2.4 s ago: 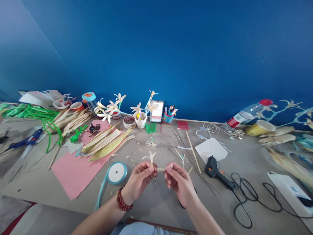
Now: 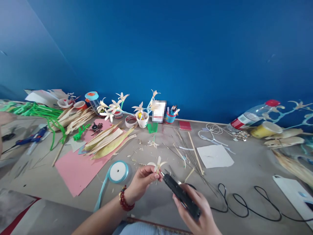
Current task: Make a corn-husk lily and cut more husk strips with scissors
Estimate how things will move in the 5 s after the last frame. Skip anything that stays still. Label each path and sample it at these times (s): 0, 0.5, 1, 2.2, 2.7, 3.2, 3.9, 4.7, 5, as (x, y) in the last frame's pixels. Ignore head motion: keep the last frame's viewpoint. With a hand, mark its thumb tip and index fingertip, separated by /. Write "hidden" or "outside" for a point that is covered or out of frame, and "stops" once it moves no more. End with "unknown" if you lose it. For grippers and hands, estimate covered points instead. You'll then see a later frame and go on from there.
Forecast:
corn-husk lily flower: (157, 166) (158, 167) (158, 166) (154, 162) (153, 162) (158, 166) (161, 171) (162, 175) (162, 176)
black hot glue gun: (180, 194) (178, 193) (177, 192) (176, 198) (221, 171) (218, 173) stops
left hand: (159, 175)/(159, 177) (159, 175)/(159, 177) (159, 175)/(159, 178) (155, 169)/(155, 173) (155, 171)/(153, 172) (159, 177)/(159, 180) (162, 181)/(161, 182) (161, 184)/(162, 186) (162, 184)/(162, 187)
right hand: (177, 198)/(175, 194) (176, 196)/(174, 192) (175, 194)/(173, 190) (175, 200)/(174, 195) (220, 174)/(223, 173) (184, 182)/(181, 180) (170, 181)/(169, 183) (167, 179)/(165, 180) (166, 179)/(166, 180)

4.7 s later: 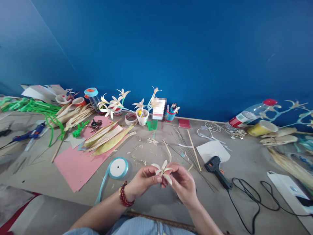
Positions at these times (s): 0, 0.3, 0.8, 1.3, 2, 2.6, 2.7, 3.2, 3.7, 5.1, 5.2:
corn-husk lily flower: (162, 170) (163, 172) (163, 171) (163, 171) (163, 172) (163, 173) (163, 173) (163, 175) (163, 179) (160, 171) (159, 171)
right hand: (167, 174)/(165, 175) (166, 174)/(166, 175) (167, 173)/(166, 176) (168, 173)/(167, 175) (165, 174)/(166, 176) (164, 176)/(166, 178) (165, 177)/(167, 179) (167, 177)/(166, 181) (166, 179)/(167, 183) (165, 175)/(163, 178) (165, 175)/(163, 178)

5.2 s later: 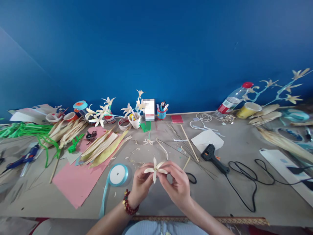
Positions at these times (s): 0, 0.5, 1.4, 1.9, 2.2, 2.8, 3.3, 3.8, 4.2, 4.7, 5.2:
corn-husk lily flower: (156, 170) (157, 171) (151, 162) (150, 161) (152, 163) (158, 167) (122, 152) (156, 153) (163, 153) (166, 147) (166, 153)
left hand: (157, 173)/(158, 174) (155, 172)/(158, 176) (154, 170)/(154, 174) (153, 170)/(153, 174) (154, 169)/(155, 172) (155, 171)/(156, 171) (127, 162)/(126, 162) (158, 162)/(157, 165) (164, 162)/(163, 162) (161, 161)/(162, 160) (160, 161)/(161, 166)
right hand: (160, 172)/(158, 176) (160, 173)/(160, 178) (159, 168)/(160, 172) (168, 166)/(167, 168) (165, 163)/(162, 166) (166, 166)/(171, 175) (178, 150)/(176, 148) (167, 166)/(167, 168) (164, 165)/(165, 168) (165, 160)/(166, 162) (162, 163)/(164, 166)

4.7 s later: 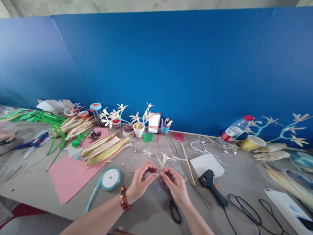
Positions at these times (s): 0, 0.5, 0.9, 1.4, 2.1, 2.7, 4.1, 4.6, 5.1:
corn-husk lily flower: (164, 159) (162, 165) (169, 158) (167, 159) (168, 163) (168, 160) (133, 153) (144, 174) (147, 182)
black-handled scissors: (174, 206) (174, 206) (174, 206) (174, 206) (174, 206) (174, 206) (174, 206) (174, 206) (174, 199)
green paper piece: (149, 138) (149, 138) (149, 138) (149, 138) (149, 138) (149, 138) (152, 137) (150, 164) (149, 163)
left hand: (157, 172)/(157, 171) (155, 172)/(156, 177) (151, 165)/(147, 176) (152, 174)/(153, 167) (154, 172)/(153, 179) (147, 171)/(153, 166) (137, 160)/(138, 161) (142, 177)/(146, 176) (141, 181)/(143, 184)
right hand: (161, 171)/(161, 175) (156, 174)/(158, 179) (164, 168)/(165, 174) (162, 171)/(163, 176) (161, 174)/(162, 179) (162, 172)/(162, 176) (155, 141)/(153, 141) (161, 175)/(155, 171) (184, 211)/(185, 207)

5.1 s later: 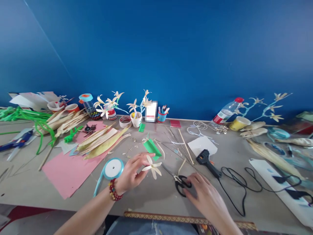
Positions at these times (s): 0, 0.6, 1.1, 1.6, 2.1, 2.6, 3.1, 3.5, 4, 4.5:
corn-husk lily flower: (152, 166) (153, 166) (150, 167) (153, 171) (152, 171) (152, 171) (152, 171) (152, 171) (154, 175) (154, 175)
black-handled scissors: (177, 179) (180, 184) (181, 179) (170, 175) (168, 173) stops
left hand: (146, 167)/(149, 169) (147, 168)/(150, 169) (145, 169)/(149, 169) (147, 172)/(151, 172) (147, 173)/(150, 172) (147, 172)/(151, 171) (148, 173)/(151, 171) (148, 172)/(151, 170) (151, 175)/(153, 175) (151, 175)/(153, 175)
right hand: (186, 187)/(187, 184) (189, 194)/(191, 194) (184, 187)/(189, 190) (171, 180)/(177, 184) (170, 179)/(176, 182) (169, 179)/(176, 182) (169, 177)/(176, 183) (169, 178)/(178, 183) (168, 178)/(176, 182) (167, 177)/(174, 183)

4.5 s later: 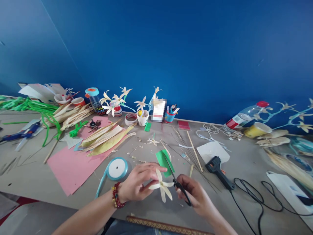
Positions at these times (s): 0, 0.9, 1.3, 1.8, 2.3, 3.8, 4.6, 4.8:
corn-husk lily flower: (161, 184) (165, 185) (161, 171) (157, 166) (157, 167) (153, 153) stops
black hot glue gun: (216, 169) (216, 169) (216, 169) (216, 169) (216, 169) (216, 169) (222, 167) (226, 165)
black-handled scissors: (176, 181) (176, 180) (177, 177) (181, 182) stops
green paper piece: (164, 162) (167, 165) (161, 160) (161, 161) (167, 144) (160, 132) stops
left hand: (158, 184)/(161, 184) (160, 184)/(163, 187) (157, 174)/(159, 175) (155, 172)/(155, 174) (156, 173)/(158, 176) (154, 163)/(153, 166) stops
right hand: (175, 186)/(182, 193) (174, 183)/(183, 191) (177, 181)/(184, 186) (186, 186)/(187, 184) (167, 139)/(171, 144) (193, 165)/(192, 166) (223, 173)/(224, 169) (228, 171)/(227, 168)

